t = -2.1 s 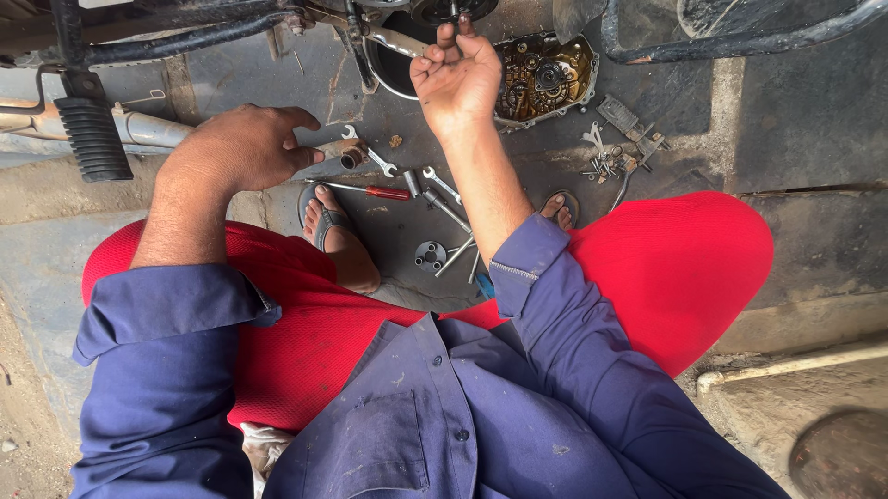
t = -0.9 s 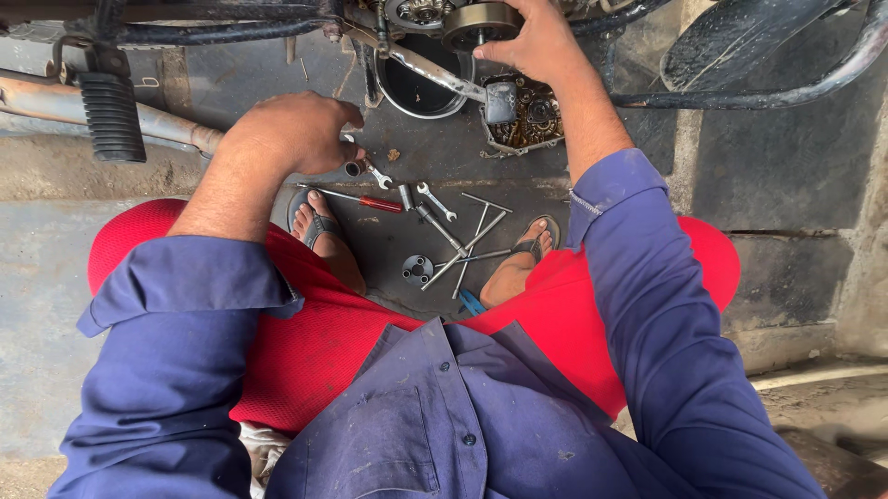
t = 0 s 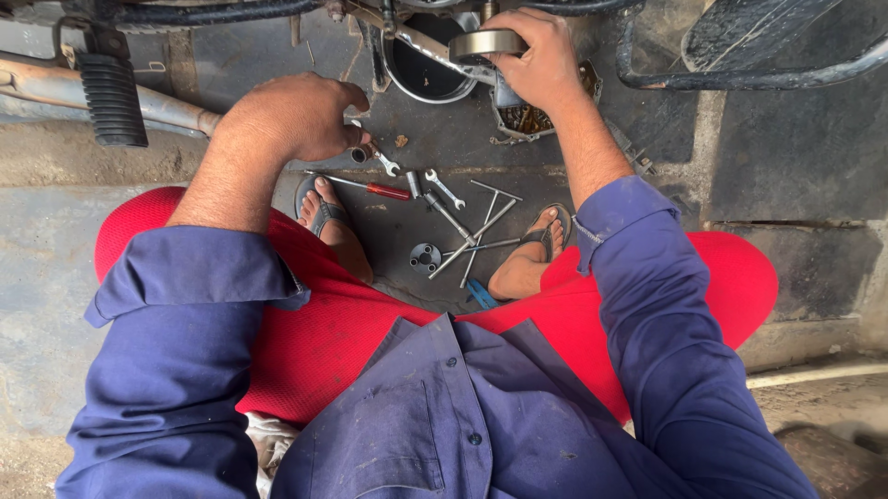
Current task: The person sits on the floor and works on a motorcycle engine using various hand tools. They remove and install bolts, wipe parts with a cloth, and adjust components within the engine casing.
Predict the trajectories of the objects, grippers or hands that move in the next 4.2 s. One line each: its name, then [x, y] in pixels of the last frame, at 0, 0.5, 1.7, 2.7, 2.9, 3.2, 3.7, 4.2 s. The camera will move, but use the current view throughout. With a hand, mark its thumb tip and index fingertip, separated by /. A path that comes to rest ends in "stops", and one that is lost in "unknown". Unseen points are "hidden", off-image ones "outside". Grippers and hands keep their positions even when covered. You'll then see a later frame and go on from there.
round metal clutch drum: [486, 44] [486, 56] [553, 154] [545, 102] stops
left hand: [361, 143]/[359, 106] [427, 176]/[445, 147] [476, 159]/[476, 148] [344, 167]/[349, 142] [359, 170]/[367, 142] [390, 177]/[397, 139] [367, 190]/[378, 153] [354, 184]/[364, 151]
right hand: [480, 47]/[484, 23] [493, 59]/[483, 38] [554, 164]/[547, 135] [542, 101]/[561, 84] [528, 109]/[563, 79] [431, 179]/[435, 167] [438, 28]/[436, 25] outside

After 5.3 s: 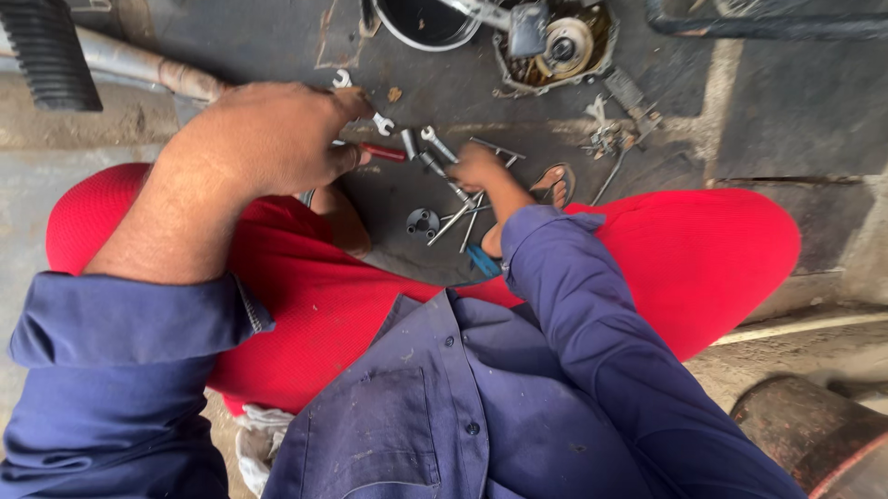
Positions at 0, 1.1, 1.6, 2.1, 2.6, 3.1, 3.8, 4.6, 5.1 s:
white cloth rag: [261, 441] hidden [390, 132] [367, 102] [340, 124] [345, 128] [343, 128] [344, 133] [344, 137]
left hand: [355, 158]/[362, 114] [319, 256]/[273, 236] [345, 118]/[329, 77] [324, 124]/[338, 68] [303, 154]/[308, 127] [319, 152]/[327, 128] [330, 151]/[339, 119] [334, 155]/[338, 123] [319, 159]/[337, 136]
right hand: [436, 167]/[452, 174] [362, 79]/[349, 66] [359, 89]/[326, 69] [356, 93]/[343, 93] outside/[503, 7] outside outside outside outside

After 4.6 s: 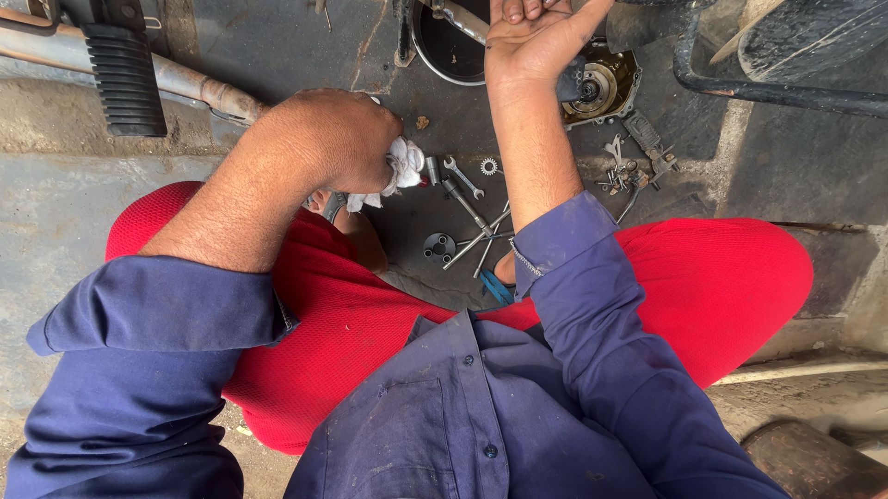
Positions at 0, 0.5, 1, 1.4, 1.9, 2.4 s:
white cloth rag: [400, 166] [398, 170] [393, 113] [384, 101] [369, 149] [347, 141]
left hand: [374, 180]/[378, 149] [361, 183]/[377, 162] [370, 137]/[367, 85] [384, 130]/[373, 63] [368, 165]/[359, 129] [350, 156]/[327, 122]
right hand: outside/[552, 21] outside/[555, 16] outside/[452, 27] [383, 95]/[375, 94] [513, 8]/[503, 16] [471, 14]/outside

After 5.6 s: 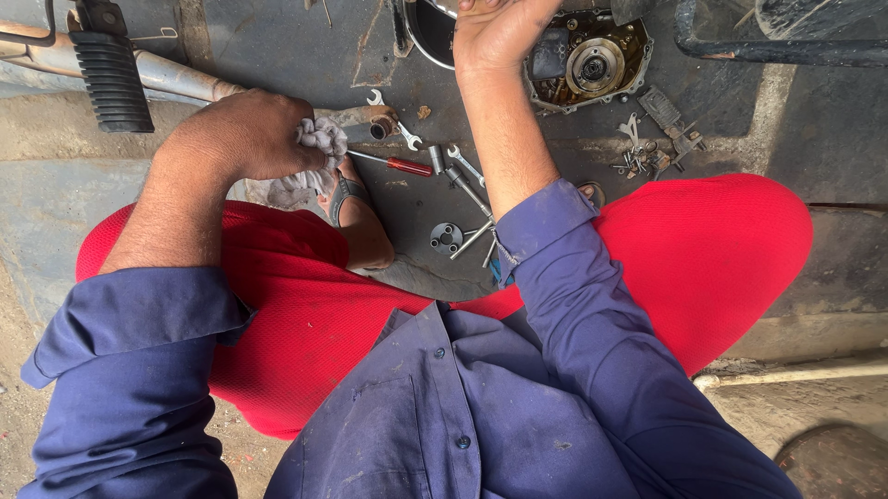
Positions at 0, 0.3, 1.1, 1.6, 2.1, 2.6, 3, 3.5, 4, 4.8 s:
white cloth rag: [319, 146] [336, 112] [345, 91] [335, 113] [310, 78] [381, 74] [385, 64] [411, 60] [460, 49] [464, 15]
red-handled screwdriver: [394, 164] [394, 164] [394, 164] [394, 164] [394, 164] [389, 161] [404, 179] [499, 177] [482, 111] [498, 62]
left hand: [323, 167]/[305, 127] [334, 128]/[315, 87] [331, 122]/[325, 88] [338, 136]/[347, 111] [318, 102]/[327, 76] [366, 93]/[344, 61] [371, 92]/[354, 50] [432, 68]/[392, 43] [479, 4]/outside outside

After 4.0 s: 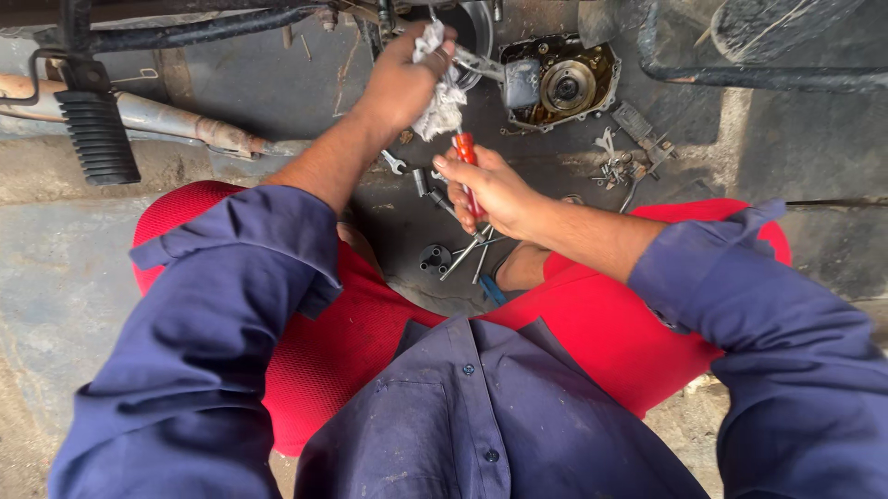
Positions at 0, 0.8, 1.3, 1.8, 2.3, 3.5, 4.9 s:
white cloth rag: [438, 86] [440, 57] [432, 68] [436, 72] [443, 65] [430, 70] [416, 58]
red-handled screwdriver: [463, 144] [475, 101] [443, 137] [422, 141] [434, 148] [473, 113] [456, 125]
left hand: [454, 46]/[454, 36] [450, 7]/[462, 36] [443, 48]/[431, 33] [448, 32]/[433, 22] [451, 23]/[436, 19] [434, 31]/[430, 8] outside
right hand: [439, 161]/[451, 170] [485, 70]/[450, 103] [417, 100]/[418, 103] [414, 97]/[394, 109] [423, 99]/[418, 129] [442, 19]/[432, 45] outside/[429, 17]

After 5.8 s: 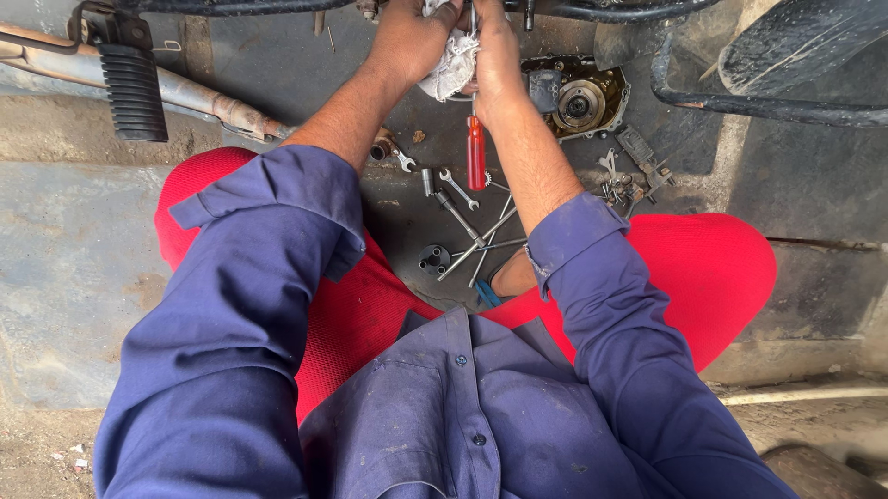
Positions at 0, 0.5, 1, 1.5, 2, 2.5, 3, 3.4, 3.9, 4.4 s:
white cloth rag: [451, 58] [449, 47] [450, 61] [450, 42] [431, 31] [433, 27] [444, 35] [426, 51] [398, 57] [416, 59]
red-handled screwdriver: [475, 128] [472, 126] [474, 132] [462, 146] [455, 160] [454, 163] [460, 171] [460, 147] [443, 117] [452, 96]
left hand: outside outside/[466, 6] outside/[466, 5] outside outside outside outside outside outside [396, 0]/[404, 1]
right hand: outside/[447, 6] outside/[443, 10] outside/[440, 14] outside/[458, 51] [454, 18]/[434, 60] [452, 23]/[430, 65] [461, 37]/[436, 66] [451, 13]/[434, 27] outside outside

